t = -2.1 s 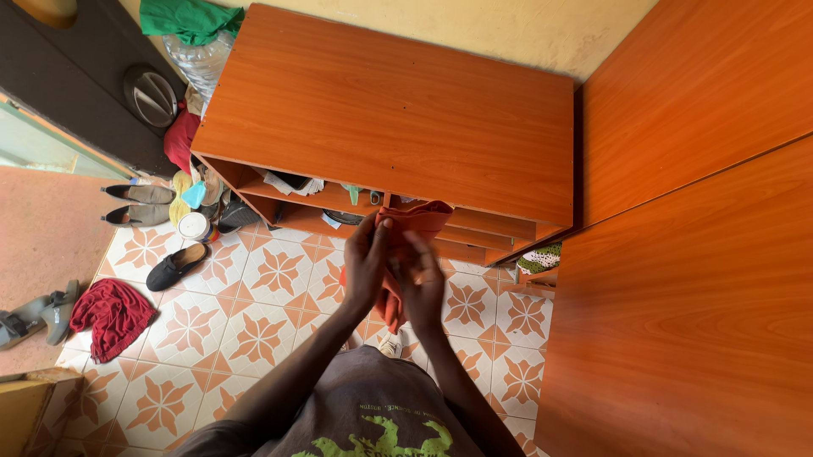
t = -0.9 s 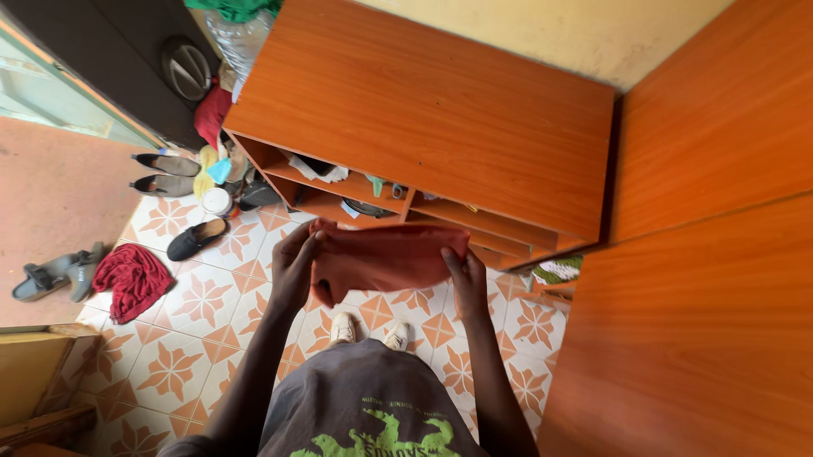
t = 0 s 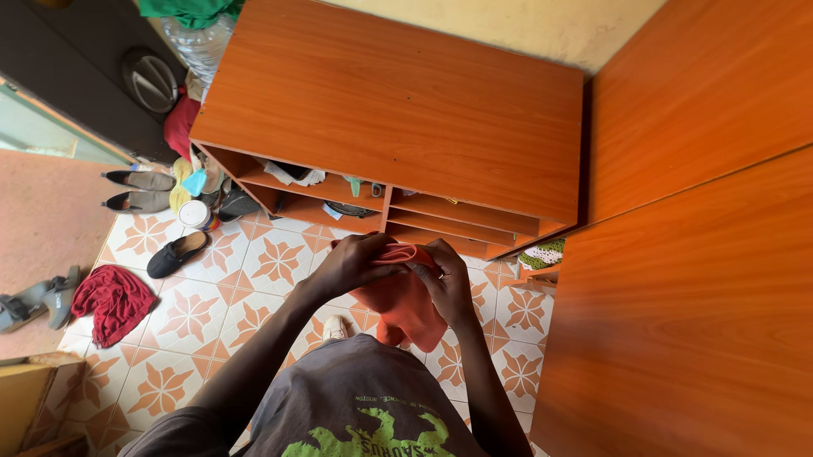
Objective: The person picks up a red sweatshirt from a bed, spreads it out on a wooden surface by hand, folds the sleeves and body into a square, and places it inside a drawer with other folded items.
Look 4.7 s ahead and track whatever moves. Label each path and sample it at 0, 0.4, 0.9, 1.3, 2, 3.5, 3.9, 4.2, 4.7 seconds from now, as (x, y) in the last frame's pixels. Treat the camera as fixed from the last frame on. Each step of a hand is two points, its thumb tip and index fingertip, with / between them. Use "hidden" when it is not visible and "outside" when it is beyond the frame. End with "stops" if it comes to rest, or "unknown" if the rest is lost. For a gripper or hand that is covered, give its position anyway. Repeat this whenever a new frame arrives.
red hooded sweatshirt: (399, 294) (374, 287) (358, 254) (320, 205) (341, 232) (410, 141) (424, 140) (422, 132) (405, 135)
left hand: (399, 272)/(397, 244) (401, 260)/(406, 241) (385, 225)/(396, 190) (271, 133)/(250, 92) (141, 141)/(124, 161) (315, 178)/(291, 148) (371, 220)/(372, 209) (416, 234)/(412, 224) (407, 230)/(404, 230)
right hand: (412, 264)/(411, 256) (420, 259)/(422, 238) (384, 254)/(388, 238) (403, 255)/(405, 249) (539, 303)/(559, 301) (430, 229)/(445, 218) (456, 245)/(475, 242) (473, 246)/(480, 248) (469, 239)/(472, 240)

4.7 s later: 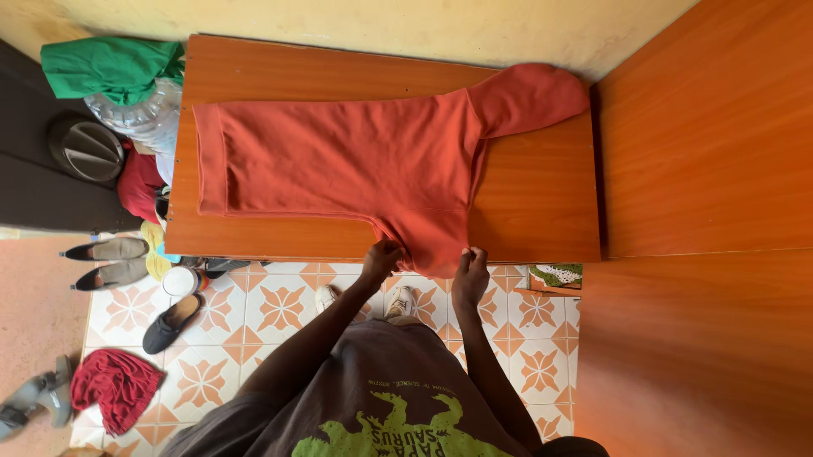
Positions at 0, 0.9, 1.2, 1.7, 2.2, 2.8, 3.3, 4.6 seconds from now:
red hooded sweatshirt: (384, 159) (379, 153) (380, 157) (383, 154) (382, 161) (388, 175) (381, 174) (373, 184)
left hand: (403, 251)/(400, 250) (380, 246)/(375, 249) (381, 249)/(376, 251) (384, 251)/(379, 254) (379, 267)/(375, 266) (355, 268)/(356, 266) (216, 225)/(197, 235) (271, 226)/(236, 197)
right hand: (466, 250)/(469, 249) (454, 230)/(457, 233) (450, 211)/(458, 216) (455, 223)/(459, 230) (459, 220)/(465, 222) (460, 232)/(471, 235) (363, 241)/(367, 230) (360, 257)/(360, 249)

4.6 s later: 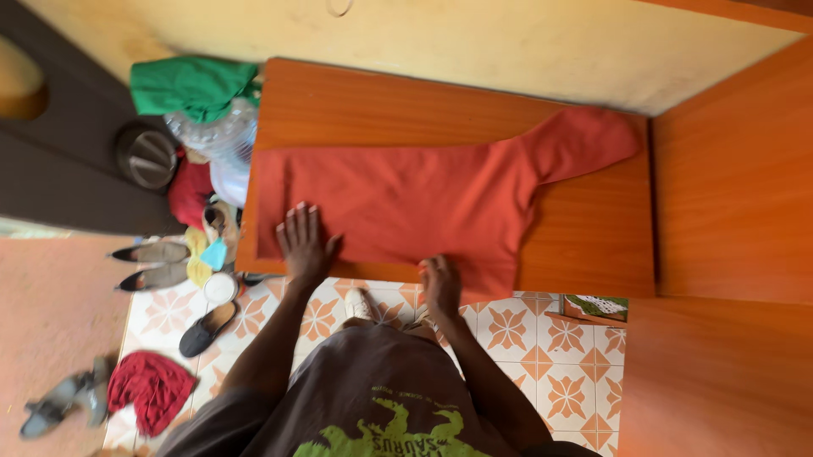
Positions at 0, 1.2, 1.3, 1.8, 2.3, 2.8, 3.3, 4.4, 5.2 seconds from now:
red hooded sweatshirt: (438, 203) (389, 207) (395, 205) (417, 204) (432, 197) (420, 201) (423, 196) (454, 164) (444, 167)
left hand: (339, 236)/(311, 208) (436, 257)/(424, 224) (439, 251)/(426, 220) (484, 215)/(473, 201) (503, 226)/(501, 204) (493, 224)/(491, 212) (488, 206)/(477, 177) (454, 247)/(437, 217) (417, 251)/(411, 246)
right hand: (421, 272)/(422, 264) (547, 178)/(552, 187) (568, 167)/(566, 175) (613, 124)/(596, 132) (640, 153)/(631, 154) (609, 172)/(617, 174) (667, 186)/(663, 185) (515, 226)/(531, 204) (485, 275)/(488, 276)

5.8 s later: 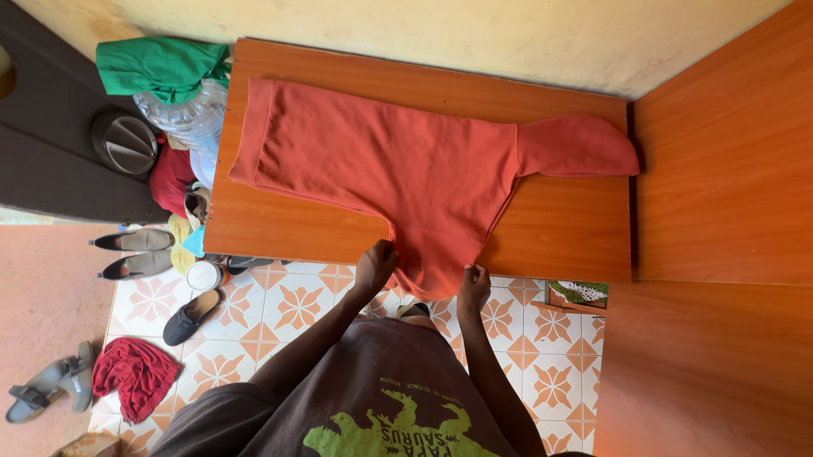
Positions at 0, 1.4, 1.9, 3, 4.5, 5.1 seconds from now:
left hand: (396, 251)/(391, 248) (393, 258)/(387, 254) (385, 272)/(374, 260) (419, 270)/(421, 270) (418, 166)/(398, 148) (385, 204)/(375, 208)
right hand: (470, 264)/(472, 267) (462, 260)/(461, 264) (454, 272)/(464, 270) (492, 251)/(479, 246) (450, 245)/(453, 252) (454, 235)/(458, 238)

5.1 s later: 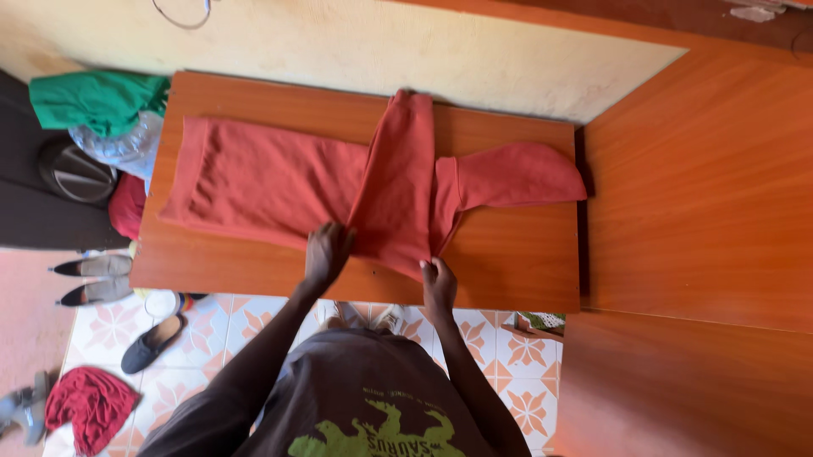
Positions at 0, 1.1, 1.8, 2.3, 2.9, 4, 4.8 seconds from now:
red hooded sweatshirt: (368, 190) (362, 205) (360, 210) (364, 217) (372, 218) (366, 219) (362, 223)
left hand: (352, 230)/(342, 234) (375, 259)/(363, 226) (340, 248)/(316, 219) (344, 216)/(325, 186) (380, 185)/(370, 183) (367, 209)/(371, 210) (373, 206)/(349, 181)
right hand: (422, 261)/(426, 263) (397, 272)/(421, 248) (399, 272)/(420, 249) (428, 234)/(453, 217) (426, 192)/(426, 197) (449, 215)/(444, 214) (430, 214)/(438, 206)

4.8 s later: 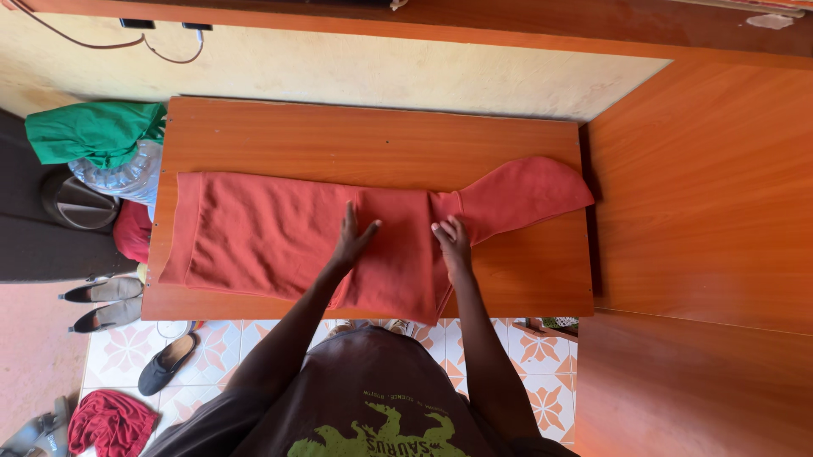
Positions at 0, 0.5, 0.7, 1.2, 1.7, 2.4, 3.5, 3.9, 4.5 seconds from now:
red hooded sweatshirt: (368, 241) (368, 240) (366, 240) (370, 241) (356, 237) (389, 236) (300, 243) (303, 248) (294, 245)
left hand: (379, 224)/(352, 200) (408, 250)/(400, 211) (404, 243)/(396, 209) (421, 252)/(418, 217) (437, 247)/(424, 213) (449, 259)/(437, 227) (324, 272)/(325, 260) (375, 293)/(352, 261) (365, 284)/(338, 256)
right hand: (435, 226)/(443, 218) (427, 288)/(435, 295) (427, 287)/(437, 305) (430, 305)/(437, 317) (481, 266)/(483, 260) (588, 184)/(591, 179) (283, 300)/(277, 263) (383, 293)/(390, 258) (393, 301)/(399, 269)

